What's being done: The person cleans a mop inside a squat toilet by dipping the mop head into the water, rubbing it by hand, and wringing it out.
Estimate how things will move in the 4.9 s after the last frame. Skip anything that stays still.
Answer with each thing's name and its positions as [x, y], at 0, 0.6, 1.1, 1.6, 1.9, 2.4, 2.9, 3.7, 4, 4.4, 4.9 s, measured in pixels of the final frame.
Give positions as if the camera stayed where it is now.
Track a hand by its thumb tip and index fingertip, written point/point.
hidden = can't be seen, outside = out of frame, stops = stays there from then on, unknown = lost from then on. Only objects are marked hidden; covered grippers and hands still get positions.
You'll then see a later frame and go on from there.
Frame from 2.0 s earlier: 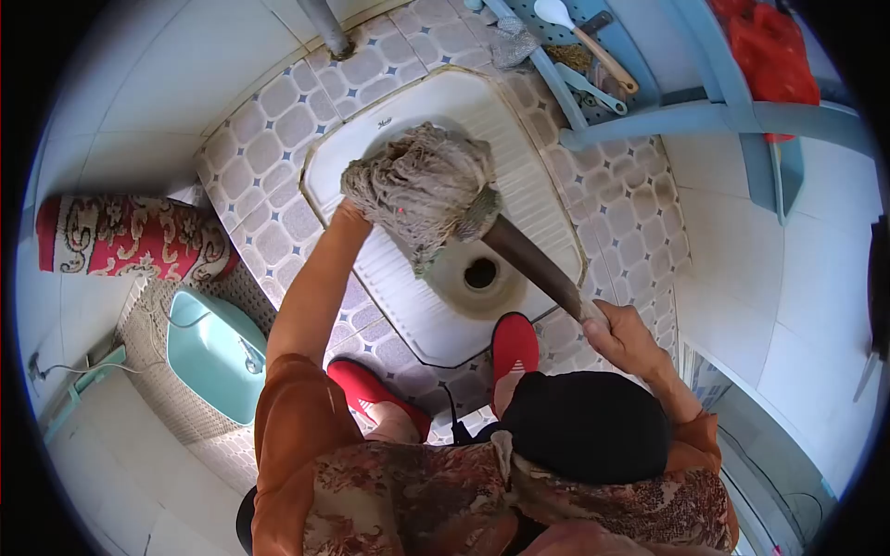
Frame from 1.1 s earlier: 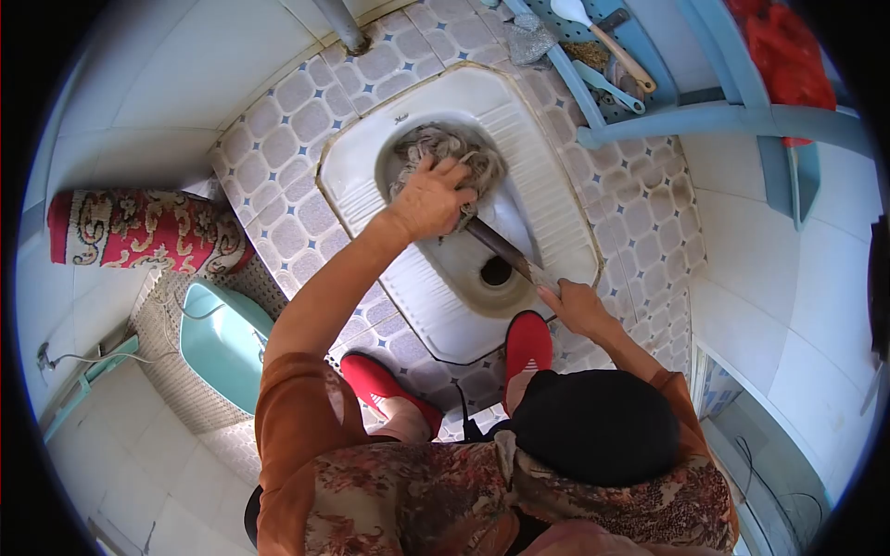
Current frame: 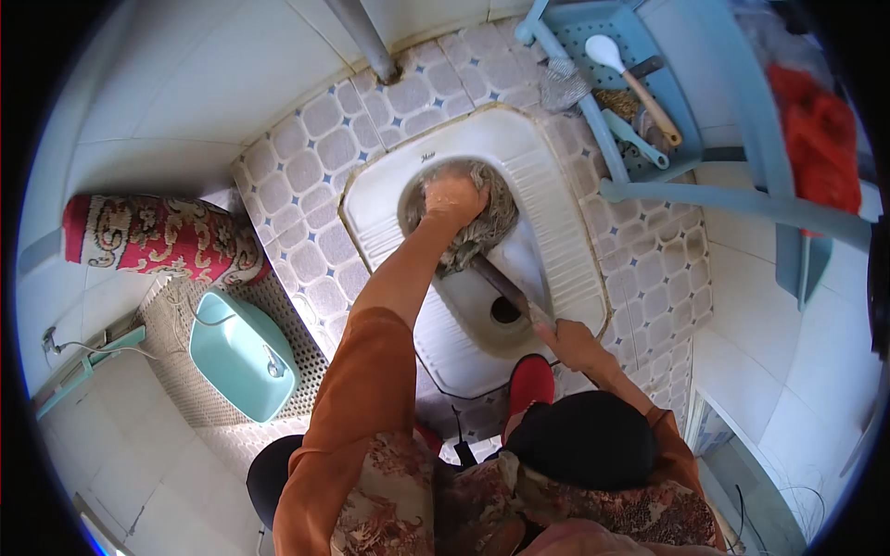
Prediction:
string mop with wooden handle: [476, 259] [505, 239] [509, 249] [501, 266] [502, 261] [521, 294] [510, 280] [498, 256] [519, 260] [501, 276] [493, 259]
left hand: [489, 185]/[466, 176] [447, 245]/[450, 215] [481, 207]/[477, 185] [472, 239]/[482, 210] [478, 233]/[484, 201] [512, 245]/[497, 237] [505, 224]/[488, 206] [501, 210]/[491, 199] [467, 247]/[469, 217] [459, 232]/[449, 209] [503, 212]/[479, 182]
right hand: [540, 327]/[560, 339] [567, 330]/[586, 324] [566, 337]/[576, 322] [585, 367]/[597, 347] [595, 386]/[605, 375] [619, 418]/[619, 426] [618, 405]/[625, 418] [584, 404]/[596, 406] [609, 404]/[624, 403] [607, 408]/[625, 403] [598, 400]/[614, 402]

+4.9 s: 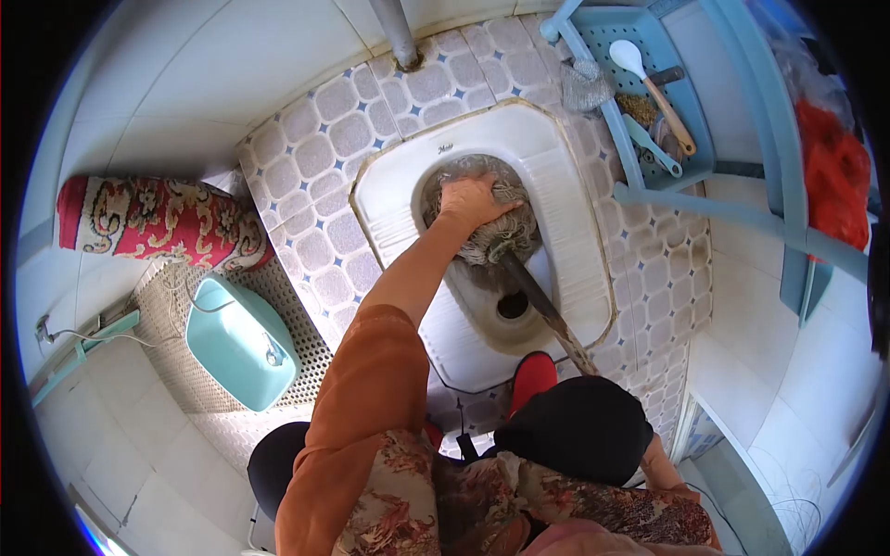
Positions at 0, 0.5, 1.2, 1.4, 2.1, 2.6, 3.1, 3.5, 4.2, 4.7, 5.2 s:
string mop with wooden handle: [505, 256] [497, 250] [493, 267] [511, 285] [486, 254] [500, 264] [517, 268] [520, 276] [509, 255] [522, 271] [502, 244]
left hand: [517, 209]/[493, 177] [503, 187]/[486, 175] [485, 239]/[478, 206] [498, 249]/[483, 238] [511, 173]/[494, 168] [523, 202]/[507, 185] [511, 255]/[503, 228] [517, 238]/[502, 210] [495, 189]/[485, 183] [521, 244]/[503, 230] [502, 181]/[494, 171]
right hand: [602, 399]/[616, 402] [577, 400]/[590, 395] [588, 391]/[599, 397] [596, 397]/[606, 405] [590, 368]/[604, 382] [579, 382]/[593, 389] [579, 371]/[598, 375] [583, 392]/[598, 391] [584, 387]/[601, 388] [587, 387]/[606, 386] [592, 387]/[607, 382]

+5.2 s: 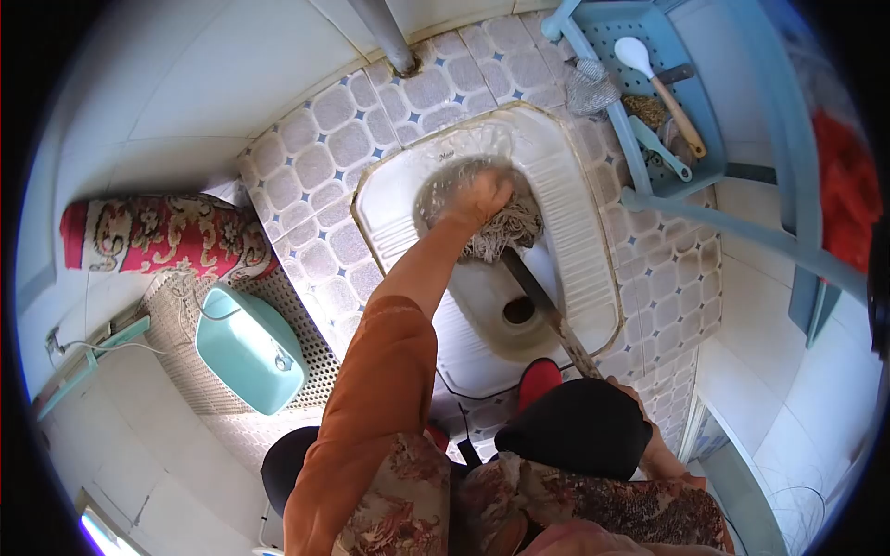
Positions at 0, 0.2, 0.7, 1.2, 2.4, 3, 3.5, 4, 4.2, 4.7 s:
string mop with wooden handle: [506, 253] [512, 262] [521, 271] [498, 251] [499, 253] [515, 266] [609, 277] [535, 275] [529, 277] [557, 289]
left hand: [506, 187]/[498, 176] [506, 211]/[506, 186] [508, 230]/[492, 227] [502, 190]/[494, 182] [520, 193]/[501, 173] [415, 218]/[417, 204] [415, 211]/[431, 209] [445, 235]/[456, 238] [452, 250]/[450, 237] [592, 394]/[604, 372]
right hand: [596, 398]/[611, 391] [583, 396]/[602, 394] [587, 389]/[609, 386] [579, 383]/[602, 384] [559, 358]/[574, 336] [575, 402]/[580, 390] [620, 439]/[630, 433] [609, 394]/[602, 410] [605, 383]/[599, 403] [610, 416]/[608, 422]

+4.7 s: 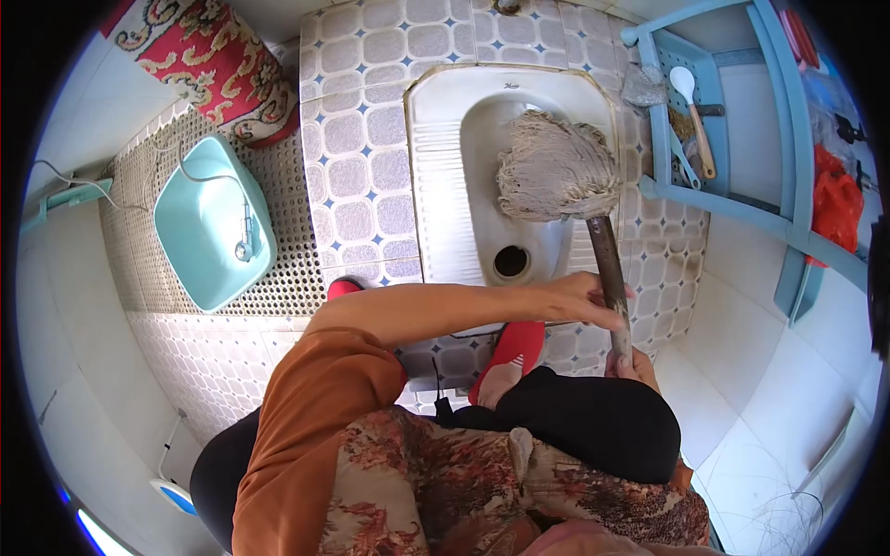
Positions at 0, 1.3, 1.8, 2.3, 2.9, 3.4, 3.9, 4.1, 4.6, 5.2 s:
string mop with wooden handle: [595, 217] [545, 152] [574, 154] [659, 183] [645, 184] [504, 198] [525, 237] [529, 230] [519, 190] [532, 229]
left hand: [617, 319]/[622, 308] [567, 174]/[565, 182] [625, 205]/[614, 216] [694, 261]/[690, 260] [690, 265]/[682, 250] [553, 230]/[551, 236] [564, 203]/[557, 180] [555, 179]/[558, 139] [553, 138]/[542, 131] [542, 214]/[536, 187]
right hand: [619, 356]/[610, 368] [622, 283]/[612, 329] [611, 359]/[607, 371] [668, 385]/[653, 380] [682, 368]/[658, 386] [608, 337]/[611, 365] [604, 373]/[609, 393] [601, 375]/[603, 394] [613, 332]/[608, 362] [591, 352]/[595, 375]

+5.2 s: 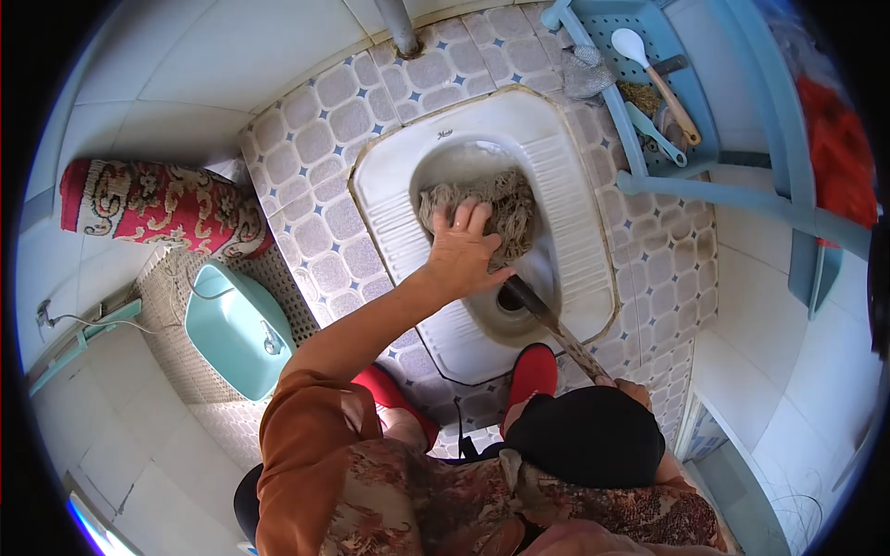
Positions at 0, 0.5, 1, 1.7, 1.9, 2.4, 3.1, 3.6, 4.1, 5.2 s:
string mop with wooden handle: [508, 277] [489, 248] [492, 258] [477, 237] [475, 240] [470, 236] [587, 175] [628, 129] [477, 140] [599, 230]
left hand: [507, 264]/[494, 238] [514, 186]/[503, 183] [498, 228]/[505, 204] [516, 185]/[505, 176] [518, 189]/[505, 172] [494, 268]/[476, 267] [628, 341]/[652, 314] [661, 296]/[680, 273] [575, 294]/[593, 258] [630, 383]/[640, 359]
right hand: [600, 378]/[612, 396] [604, 371]/[610, 388] [592, 371]/[604, 388] [590, 374]/[597, 366] [578, 380]/[586, 370] [569, 376]/[576, 365] [641, 418]/[652, 412] [644, 401]/[653, 402] [626, 397]/[636, 385] [655, 429]/[664, 429]

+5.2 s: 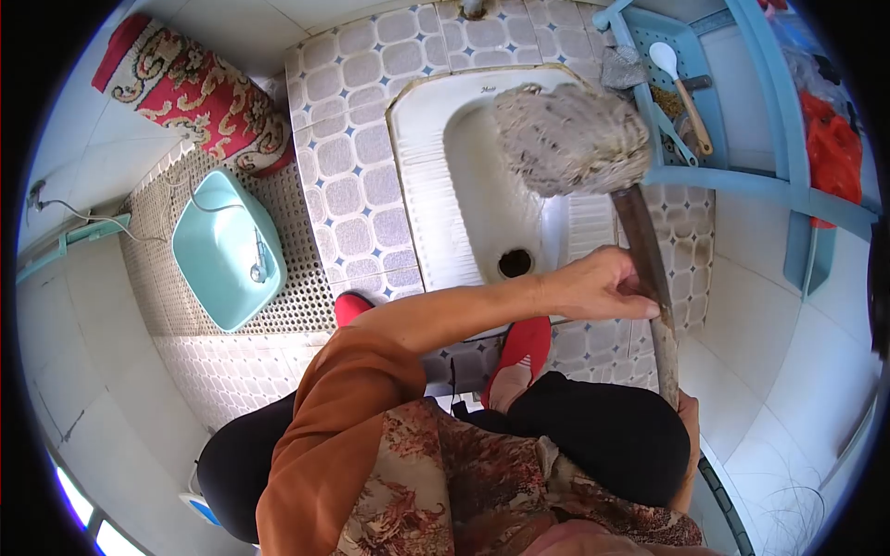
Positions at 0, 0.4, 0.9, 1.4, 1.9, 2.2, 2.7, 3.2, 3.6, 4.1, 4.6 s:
string mop with wooden handle: [623, 188] [638, 177] [660, 167] [688, 154] [548, 169] [538, 185] [529, 157] [622, 163] [564, 160] [519, 215] [516, 204]
left hand: [651, 315]/[658, 300] [656, 309]/[658, 295] [661, 302]/[657, 285] [675, 294]/[669, 274] [593, 238]/[582, 251] [575, 233]/[564, 249] [564, 204]/[553, 217] [652, 253]/[642, 252] [615, 237]/[608, 243] [548, 204]/[520, 197] [537, 153]/[523, 115]
right hand: [651, 401]/[657, 406] [679, 392]/[659, 403] [682, 383]/[662, 395] [686, 379]/[658, 390] [617, 343]/[609, 367] [609, 327]/[604, 354] [591, 305]/[584, 337] [645, 359]/[629, 368] [635, 333]/[619, 361] [592, 327]/[597, 349] [590, 327]/[591, 360]

